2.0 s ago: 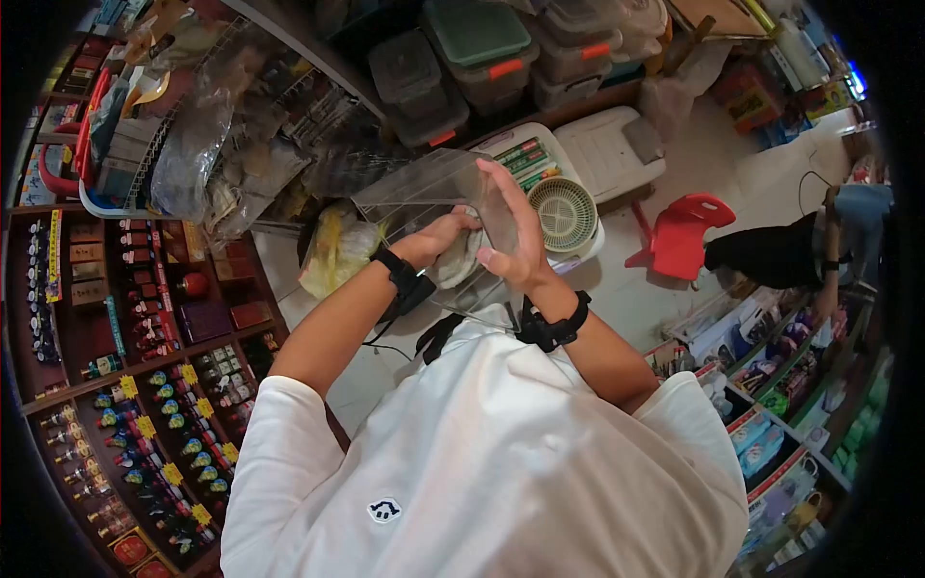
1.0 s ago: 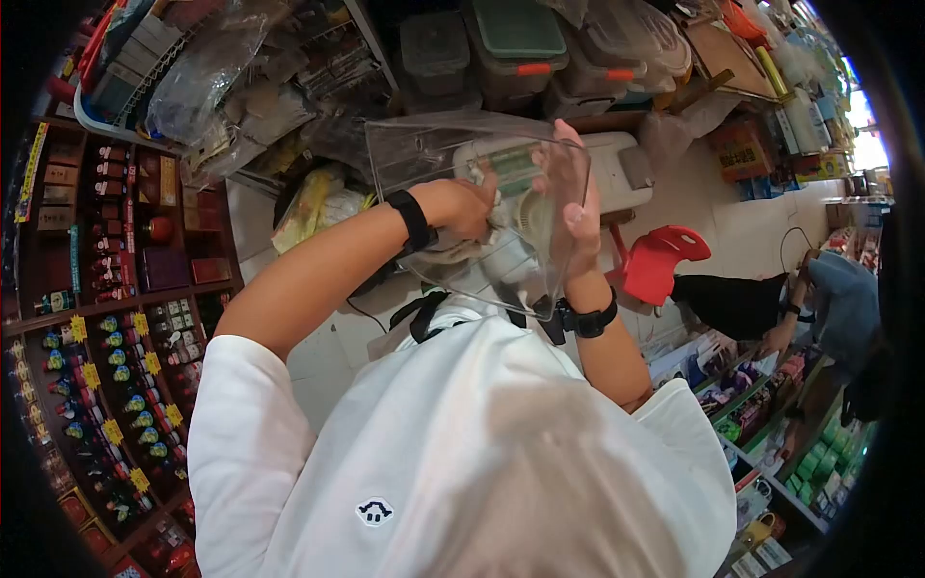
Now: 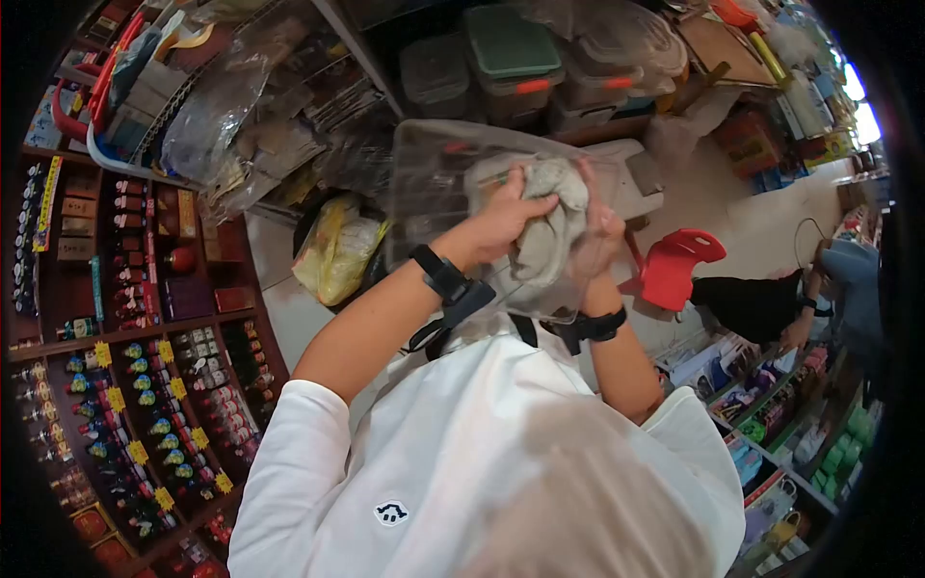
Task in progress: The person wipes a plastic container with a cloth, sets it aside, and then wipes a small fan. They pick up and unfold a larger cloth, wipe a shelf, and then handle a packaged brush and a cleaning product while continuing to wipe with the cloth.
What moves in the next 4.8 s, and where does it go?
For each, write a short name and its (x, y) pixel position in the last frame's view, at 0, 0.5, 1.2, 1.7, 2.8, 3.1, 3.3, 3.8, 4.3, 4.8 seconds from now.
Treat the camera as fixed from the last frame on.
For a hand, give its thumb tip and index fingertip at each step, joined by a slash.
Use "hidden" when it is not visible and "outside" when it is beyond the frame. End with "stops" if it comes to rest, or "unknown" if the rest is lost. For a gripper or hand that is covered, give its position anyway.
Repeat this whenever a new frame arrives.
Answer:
clear plastic container: (488, 210) (516, 193) (524, 209) (497, 213) (495, 135) (493, 138) (462, 169) (476, 205) (475, 213) (490, 184)
off-white cleaning cloth: (546, 220) (557, 239) (319, 212) (412, 247) (422, 263) (433, 237) (500, 200) (519, 245) (486, 279) (478, 196)
left hand: (557, 197)/(540, 171) (567, 214)/(571, 201) (279, 201)/(305, 186) (407, 230)/(406, 211) (419, 251)/(419, 231) (439, 260)/(435, 207) (490, 212)/(500, 166) (515, 234)/(535, 210) (498, 277)/(515, 260) (466, 203)/(481, 176)
right hand: (613, 212)/(576, 160) (604, 197)/(591, 163) (630, 173)/(576, 176) (579, 136)/(536, 167) (554, 185)/(574, 145) (552, 147)/(558, 115) (522, 162)/(517, 129) (529, 182)/(514, 138) (525, 186)/(526, 176) (536, 167)/(526, 134)

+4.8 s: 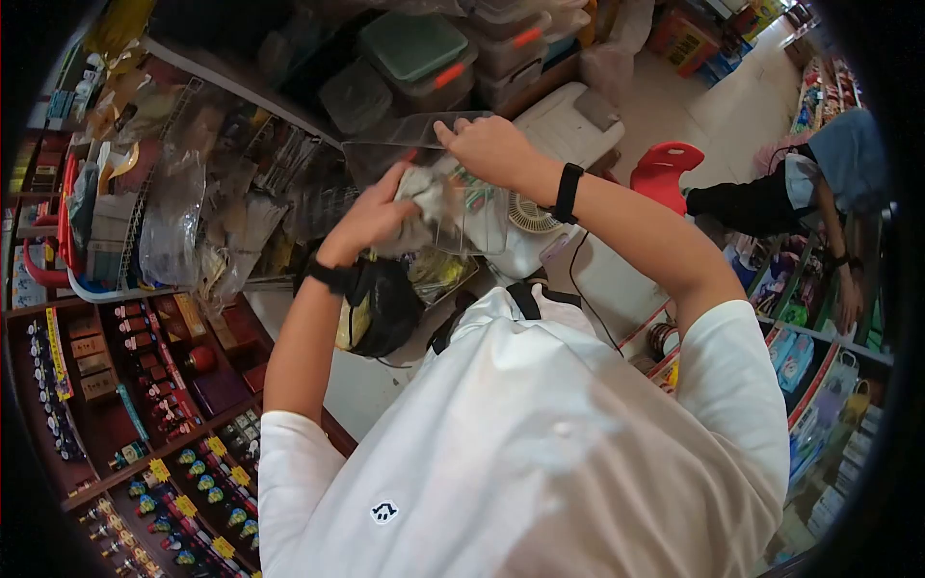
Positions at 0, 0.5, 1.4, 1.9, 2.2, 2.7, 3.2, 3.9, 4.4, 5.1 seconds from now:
clear plastic container: (429, 184) (422, 209) (423, 159) (416, 199) (443, 167) (456, 127) (441, 159) (378, 149) (378, 142) (388, 161)
off-white cleaning cloth: (422, 199) (487, 239) (339, 210) (306, 179) (338, 220) (329, 231) (288, 175) (370, 194) (378, 185) (280, 162)
left hand: (413, 210)/(419, 179) (481, 245)/(497, 216) (356, 252)/(315, 206) (316, 206)/(293, 160) (348, 269)/(329, 217) (340, 263)/(300, 228) (307, 192)/(276, 155) (396, 242)/(411, 201) (405, 243)/(416, 205) (322, 189)/(273, 154)
right hand: (465, 149)/(443, 123) (457, 158)/(440, 128) (483, 165)/(477, 163) (483, 198)/(479, 197) (497, 188)/(487, 186) (469, 193)/(454, 196) (463, 228)/(446, 231) (432, 194)/(414, 191) (435, 181)/(418, 177) (432, 205)/(424, 201)

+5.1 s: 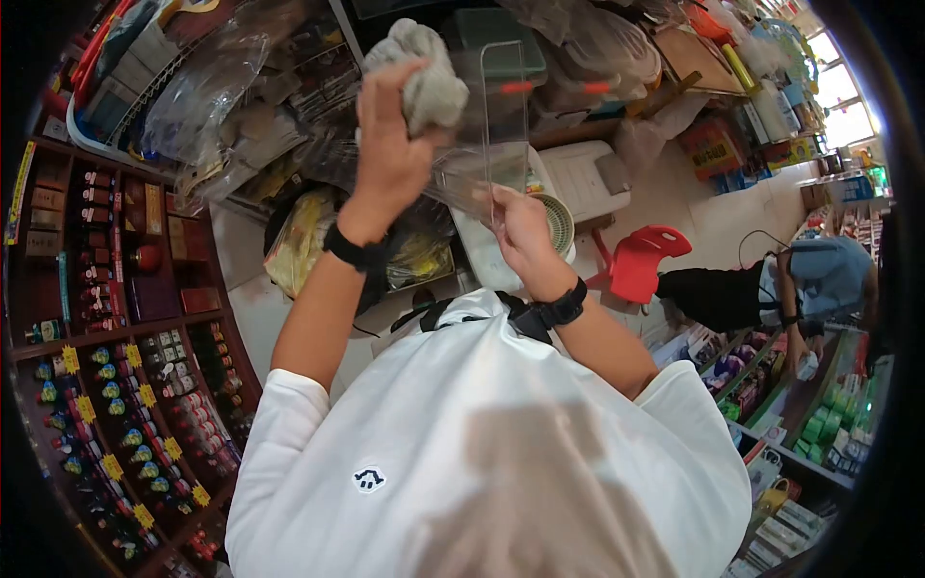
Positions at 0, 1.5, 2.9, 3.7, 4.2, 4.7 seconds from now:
clear plastic container: (470, 133) (483, 152) (549, 168) (587, 154) (542, 183) (545, 201)
off-white cleaning cloth: (419, 75) (427, 192) (423, 106) (447, 178) (390, 104) (545, 165)
left hand: (437, 122)/(424, 64) (378, 185)/(413, 168) (419, 138)/(409, 61) (446, 183)/(456, 134) (354, 89)/(366, 64) (518, 183)/(547, 140)
right hand: (493, 189)/(484, 183) (590, 139)/(518, 143) (606, 196)/(599, 227) (647, 210)/(630, 231) (598, 181)/(569, 211) (589, 184)/(553, 217)

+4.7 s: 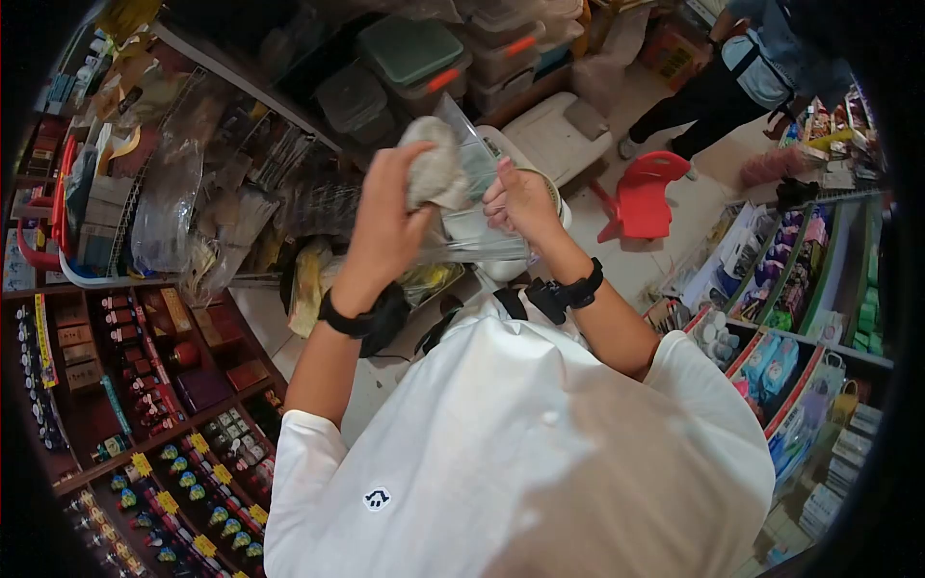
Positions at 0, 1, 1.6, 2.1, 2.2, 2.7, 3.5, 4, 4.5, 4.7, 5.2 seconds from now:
clear plastic container: (470, 191) (444, 222) (427, 198) (441, 199) (447, 198) (444, 174) (470, 137) (457, 165) (447, 173) (426, 176) (464, 200)
off-white cleaning cloth: (432, 165) (373, 162) (356, 137) (379, 147) (384, 141) (368, 164) (390, 187) (372, 165) (395, 220) (405, 208) (379, 251)
left hand: (417, 192)/(419, 142) (375, 156)/(373, 128) (367, 160)/(353, 114) (386, 169)/(373, 129) (396, 169)/(382, 120) (374, 142)/(367, 115) (407, 186)/(374, 163) (376, 160)/(347, 144) (419, 234)/(444, 203) (427, 226)/(446, 213) (373, 264)/(374, 244)
right hand: (504, 156)/(489, 202) (485, 245)/(502, 240) (513, 269)/(526, 234) (508, 259)/(527, 238) (506, 252)/(525, 236) (481, 237)/(510, 226) (481, 208)/(488, 207) (479, 242)/(484, 241) (473, 253)/(478, 252) (465, 262)/(469, 261) (475, 259)/(478, 259)

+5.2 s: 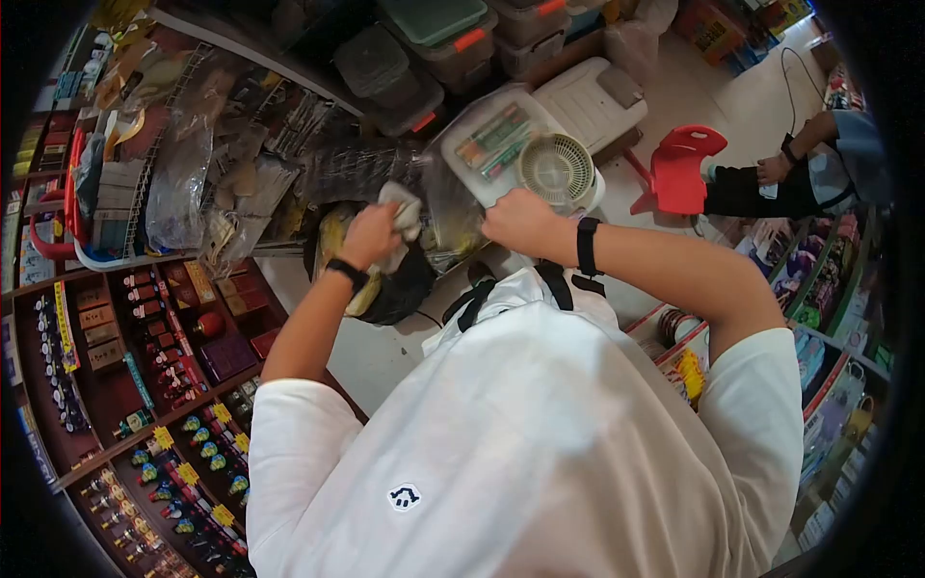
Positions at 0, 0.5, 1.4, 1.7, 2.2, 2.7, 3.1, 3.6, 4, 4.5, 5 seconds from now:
clear plastic container: (491, 166) (575, 148) (553, 167) (540, 172) stops
off-white cleaning cloth: (400, 220) (405, 328) (400, 318) (377, 285) (354, 242) (342, 259) (349, 297) (319, 224) (314, 208) (303, 215) (291, 187)
left hand: (394, 233)/(396, 212) (399, 325)/(392, 314) (396, 320)/(387, 309) (374, 290)/(363, 278) (334, 251)/(334, 238) (321, 262)/(321, 251) (324, 294)/(325, 285) (293, 254)/(305, 218) (300, 227)/(288, 193) (269, 226)/(266, 212) (234, 203)/(249, 184)
right hand: (503, 231)/(507, 231) (582, 205)/(590, 196) (575, 210)/(567, 192) (575, 199)/(584, 204) (561, 164)/(550, 129) unknown

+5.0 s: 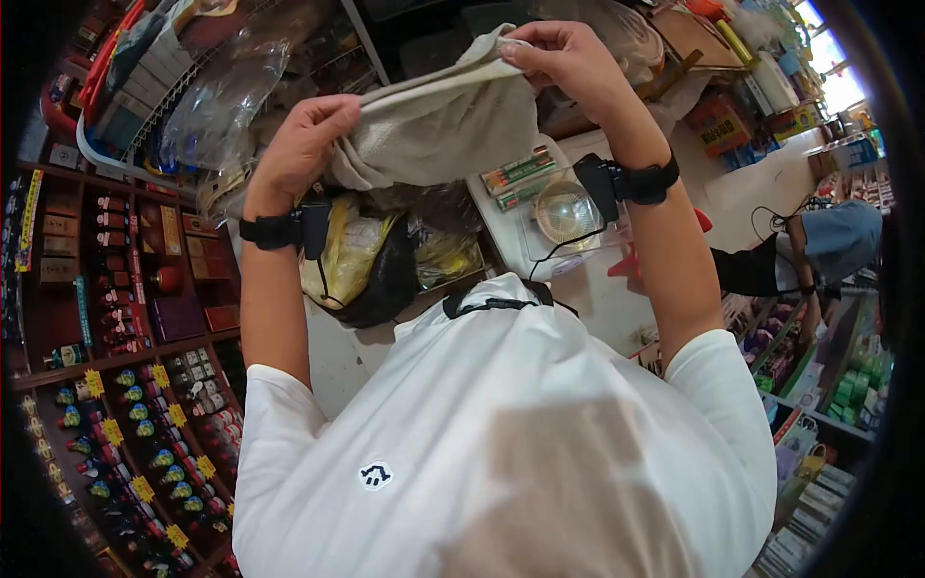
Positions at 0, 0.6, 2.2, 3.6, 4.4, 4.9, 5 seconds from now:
off-white cleaning cloth: (434, 127) (478, 51) (376, 119) (443, 166) (392, 152) (377, 129) (375, 133)
left hand: (362, 115)/(376, 107) (171, 84)/(182, 75) (195, 12)/(199, 7) (356, 172)/(369, 164) (267, 137)/(255, 127) (209, 147)/(204, 126) (203, 153)/(195, 128)
right hand: (507, 48)/(503, 50) (681, 18)/(669, 12) (439, 87)/(395, 95) (511, 85)/(507, 97) (479, 81)/(471, 61) (444, 40)/(437, 30) (445, 49)/(438, 36)

